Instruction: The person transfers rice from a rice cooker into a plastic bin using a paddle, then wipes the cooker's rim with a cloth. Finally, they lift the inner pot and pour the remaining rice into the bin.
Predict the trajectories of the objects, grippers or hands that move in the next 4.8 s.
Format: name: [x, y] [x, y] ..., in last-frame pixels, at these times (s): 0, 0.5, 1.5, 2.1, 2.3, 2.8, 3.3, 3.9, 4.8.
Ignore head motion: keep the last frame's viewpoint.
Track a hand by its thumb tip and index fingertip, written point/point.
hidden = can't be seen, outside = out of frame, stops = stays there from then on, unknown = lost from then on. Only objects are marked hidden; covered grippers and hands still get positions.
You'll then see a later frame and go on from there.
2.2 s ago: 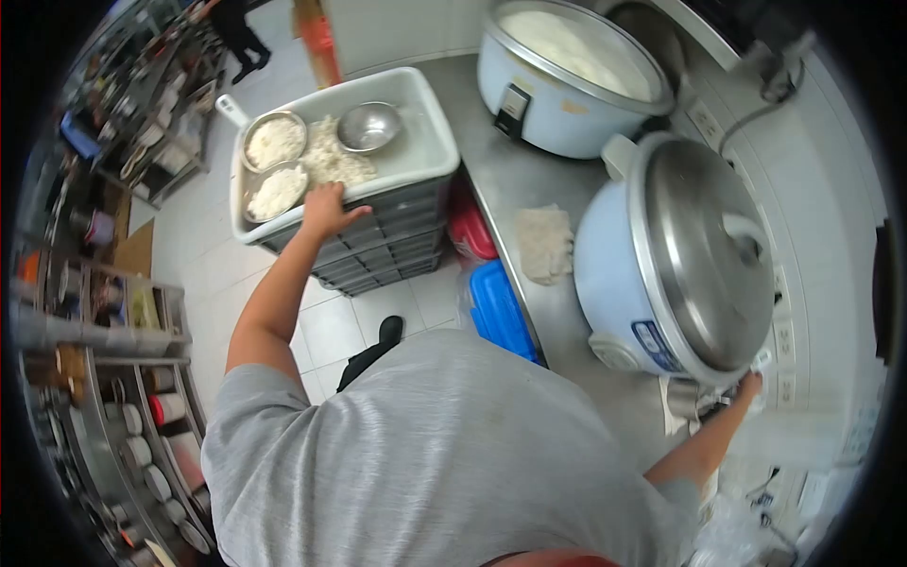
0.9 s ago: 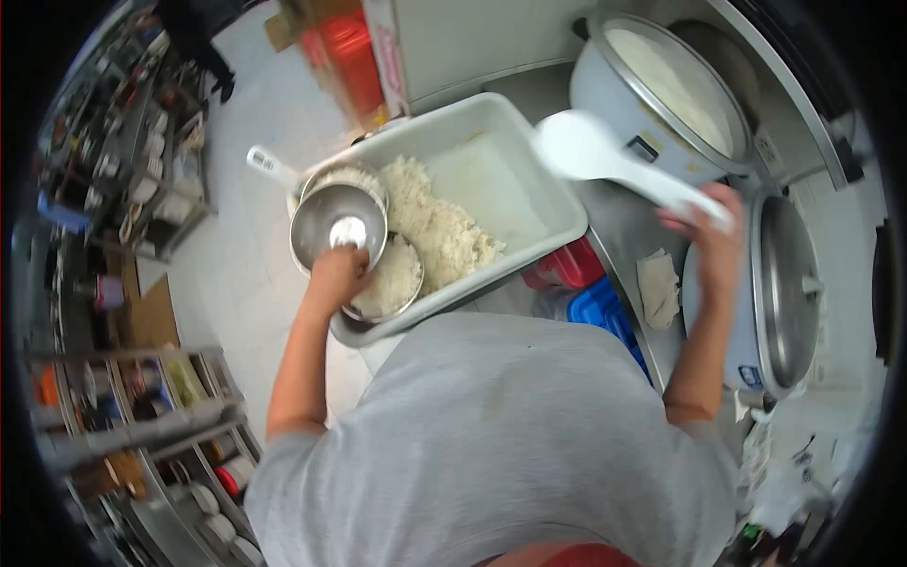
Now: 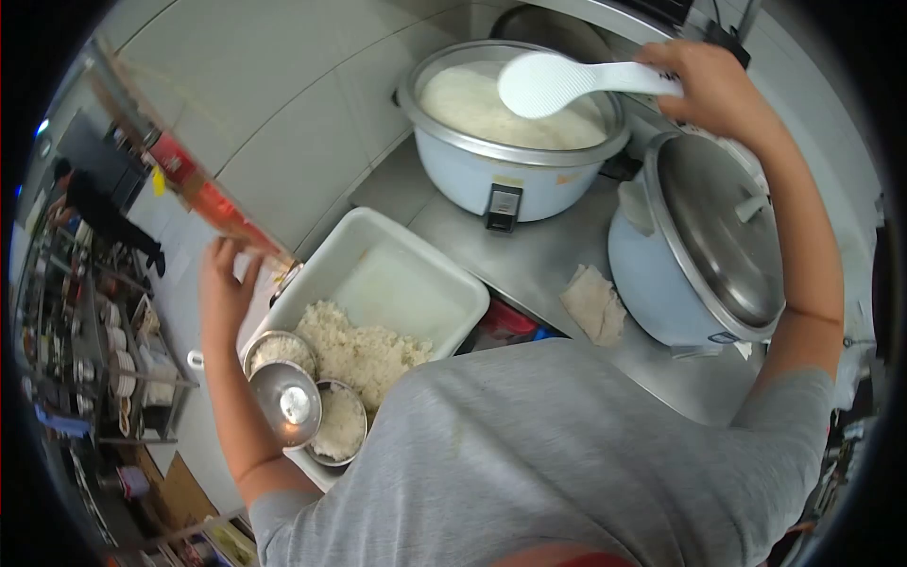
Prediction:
white plastic rice paddle: [584, 79] [558, 113] [586, 144] [580, 166] [578, 167] [583, 140] [463, 197] [435, 202] [579, 129]
left hand: [257, 256]/[246, 246] [362, 59]/[360, 69] [389, 108]/[391, 103] [383, 105]/[388, 102] [383, 104]/[389, 101] [289, 188]/[294, 182] [219, 415]/[220, 414] [262, 420]/[264, 411] [259, 410]/[264, 400]
right hand: [674, 97]/[657, 65] [580, 107]/[564, 92] [617, 142]/[612, 137] [623, 180]/[617, 174] [618, 186]/[617, 179] [626, 175]/[626, 167] [540, 205]/[534, 185] [509, 182]/[497, 157] [609, 124]/[599, 120]

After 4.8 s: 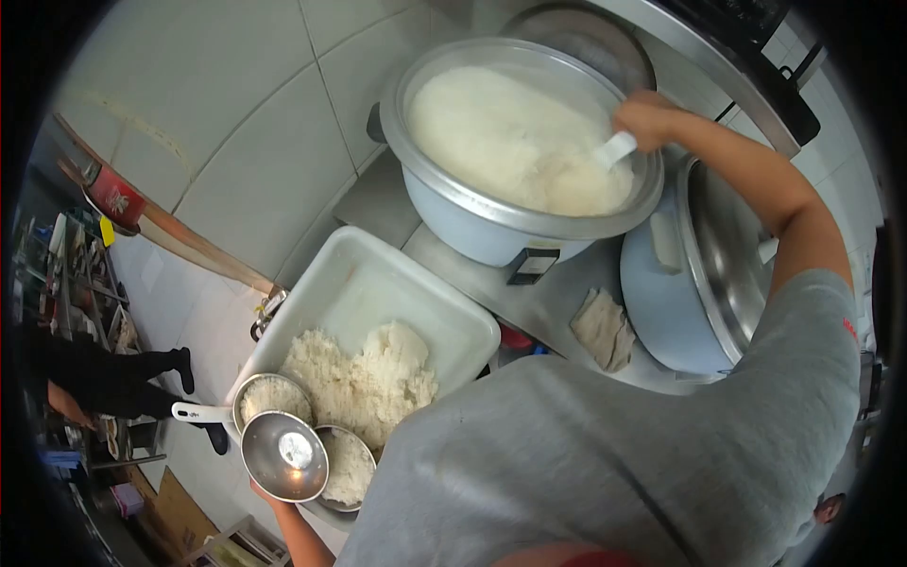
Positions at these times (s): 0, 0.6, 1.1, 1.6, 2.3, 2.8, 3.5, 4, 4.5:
white plastic rice paddle: [612, 150] [644, 182] [594, 143] [628, 112] [619, 136] [633, 159] [653, 174] [613, 149] [473, 294]
left hand: [257, 457]/[260, 445] [258, 458]/[261, 446] [258, 461]/[260, 446] [258, 464]/[263, 453] [259, 462]/[260, 449] [240, 472]/[242, 469] [430, 263]/[414, 241] [363, 275]/[353, 269] [391, 229]/[388, 218]
right hand: [647, 149]/[636, 143] [677, 201]/[670, 186] [653, 175]/[650, 147] [704, 135]/[696, 119] [651, 127]/[641, 122] [675, 163]/[665, 153] [690, 204]/[686, 193] [666, 187]/[662, 168] [536, 287]/[528, 274]

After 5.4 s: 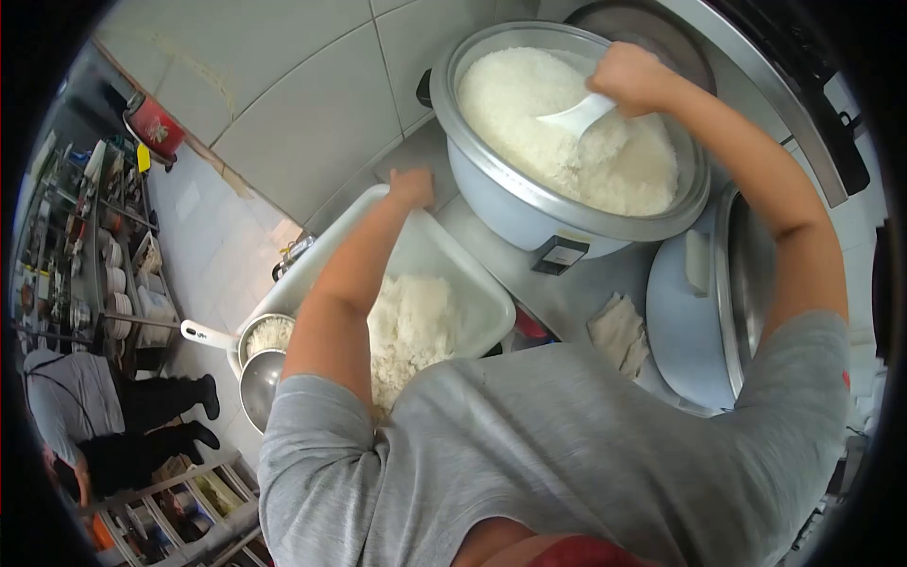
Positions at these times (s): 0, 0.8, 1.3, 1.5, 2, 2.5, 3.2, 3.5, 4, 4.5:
white plastic rice paddle: [584, 113] [613, 163] [617, 170] [616, 163] [638, 123] [417, 279] [441, 274] [661, 94] [625, 138] [622, 162]
left hand: [425, 197]/[426, 189] [408, 207]/[408, 207] [359, 254]/[363, 251] [354, 261]/[353, 257] [298, 308]/[297, 303] [256, 380]/[253, 377] [228, 420]/[222, 414] [262, 407]/[263, 398] [265, 411]/[266, 403] [263, 414]/[267, 405]
right hand: [624, 94]/[615, 91] [646, 184]/[636, 170] [652, 193]/[646, 180] [649, 188]/[642, 177] [694, 172]/[688, 155] [466, 289]/[459, 268] [505, 328]/[508, 304] [713, 152]/[724, 129] [658, 142]/[651, 135] [642, 184]/[636, 176]

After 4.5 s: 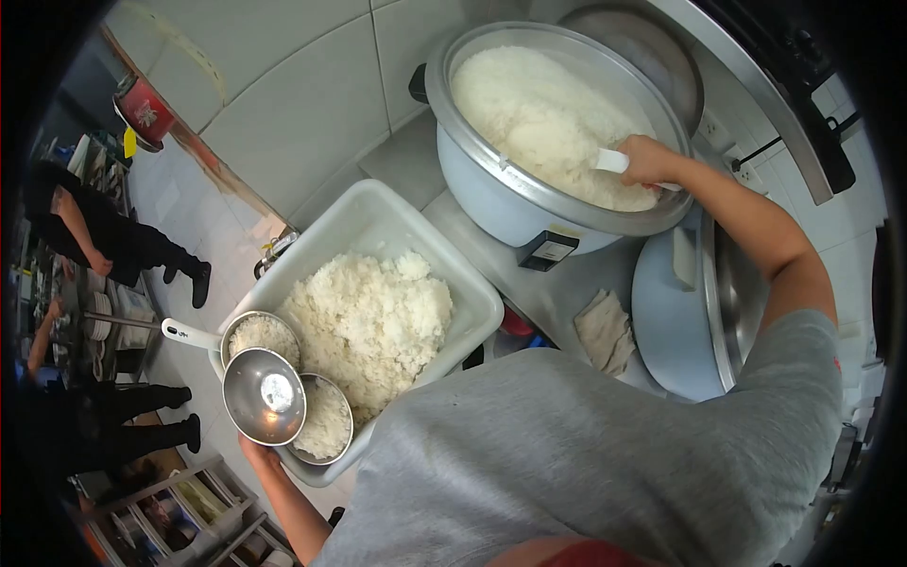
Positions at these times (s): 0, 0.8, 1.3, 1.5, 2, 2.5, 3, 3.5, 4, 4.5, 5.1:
white plastic rice paddle: [612, 160] [673, 122] [490, 253] [433, 247] [668, 165] [636, 173] [626, 177] [600, 165] [597, 178] [598, 178] [603, 174]
left hand: [247, 416]/[250, 407] [477, 178]/[525, 158] [309, 244]/[324, 232] [283, 271]/[292, 260] [313, 218]/[315, 210] [351, 200]/[337, 206] [348, 203]/[333, 209] [400, 75]/[397, 80] [471, 128]/[419, 79] [458, 132]/[394, 84] [441, 134]/[381, 90]
right hand: [632, 181]/[626, 174] [694, 167]/[692, 157] [527, 289]/[540, 259] [479, 269]/[485, 247] [703, 177]/[701, 161] [667, 183]/[671, 178] [642, 193]/[655, 192] [619, 176]/[619, 164] [613, 192]/[607, 183] stops

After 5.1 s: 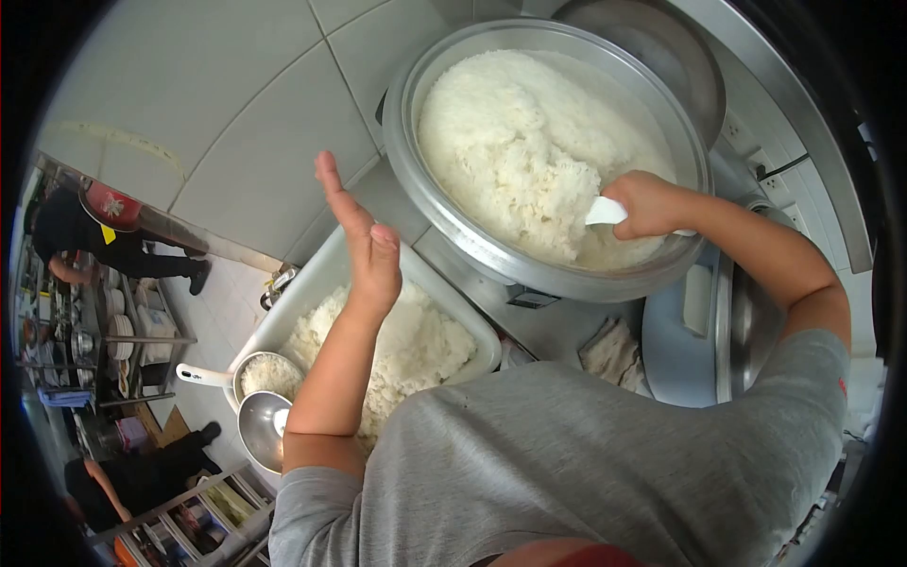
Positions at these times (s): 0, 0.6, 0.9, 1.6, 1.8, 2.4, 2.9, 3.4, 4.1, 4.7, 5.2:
white plastic rice paddle: [607, 211] [662, 182] [639, 188] [422, 249] [627, 144] [510, 85] [545, 131] [573, 164] [566, 287] [559, 317] [640, 204]
left hand: [381, 232]/[324, 159] [256, 318]/[218, 242] [213, 384]/[184, 324] [196, 472]/[172, 423] [196, 409]/[182, 363] [362, 92]/[375, 103] [373, 91]/[392, 105] [375, 91]/[396, 96] [273, 133]/[294, 137] [280, 134]/[309, 129] [361, 80]/[375, 89]
right hand: [623, 232]/[614, 218] [689, 214]/[679, 197] [683, 222]/[681, 194] [513, 287]/[511, 256] [694, 189]/[696, 165] [541, 67]/[537, 65] [574, 134]/[567, 128] [601, 169]/[595, 162] [574, 328]/[588, 301] [600, 344]/[602, 323] [676, 210]/[673, 191]

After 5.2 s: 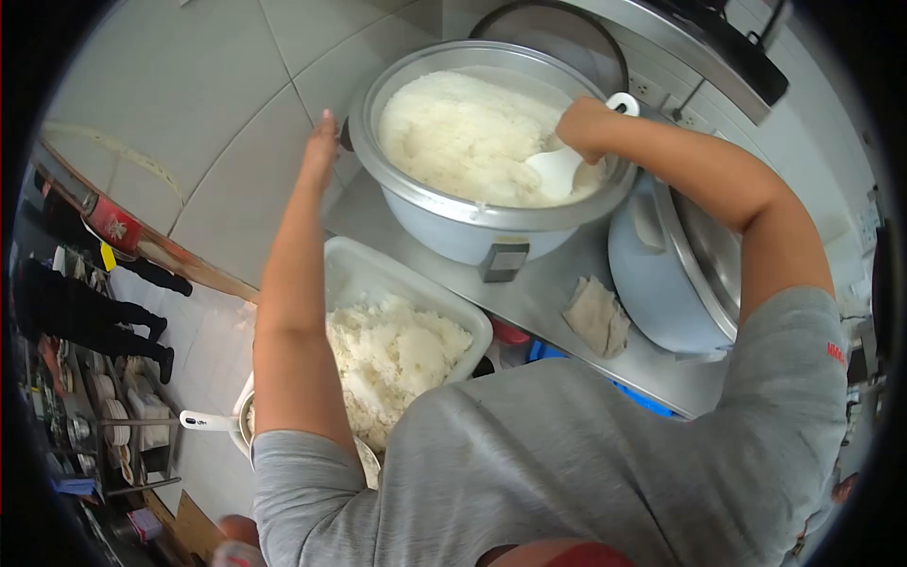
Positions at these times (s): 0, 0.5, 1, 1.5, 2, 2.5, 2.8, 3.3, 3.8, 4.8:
white plastic rice paddle: [570, 159] [548, 178] [521, 171] [537, 163] [592, 123] [391, 312] [503, 316] [608, 132] [538, 101] [545, 146]
left hand: [325, 111]/[335, 122] [344, 120]/[352, 109] [343, 120]/[351, 109] [342, 119]/[349, 114] [248, 190]/[260, 182] [197, 238]/[210, 214] [366, 231]/[348, 183] [411, 131]/[396, 104] [380, 167]/[383, 152] [348, 201]/[349, 192]
right hand: [600, 153]/[593, 140] [564, 189]/[571, 181] [529, 188]/[538, 185] [537, 174]/[544, 171] [591, 140]/[602, 134] [422, 318]/[419, 311] [547, 344]/[559, 314] [647, 168]/[652, 145] [556, 101]/[551, 93] [549, 138]/[556, 146]

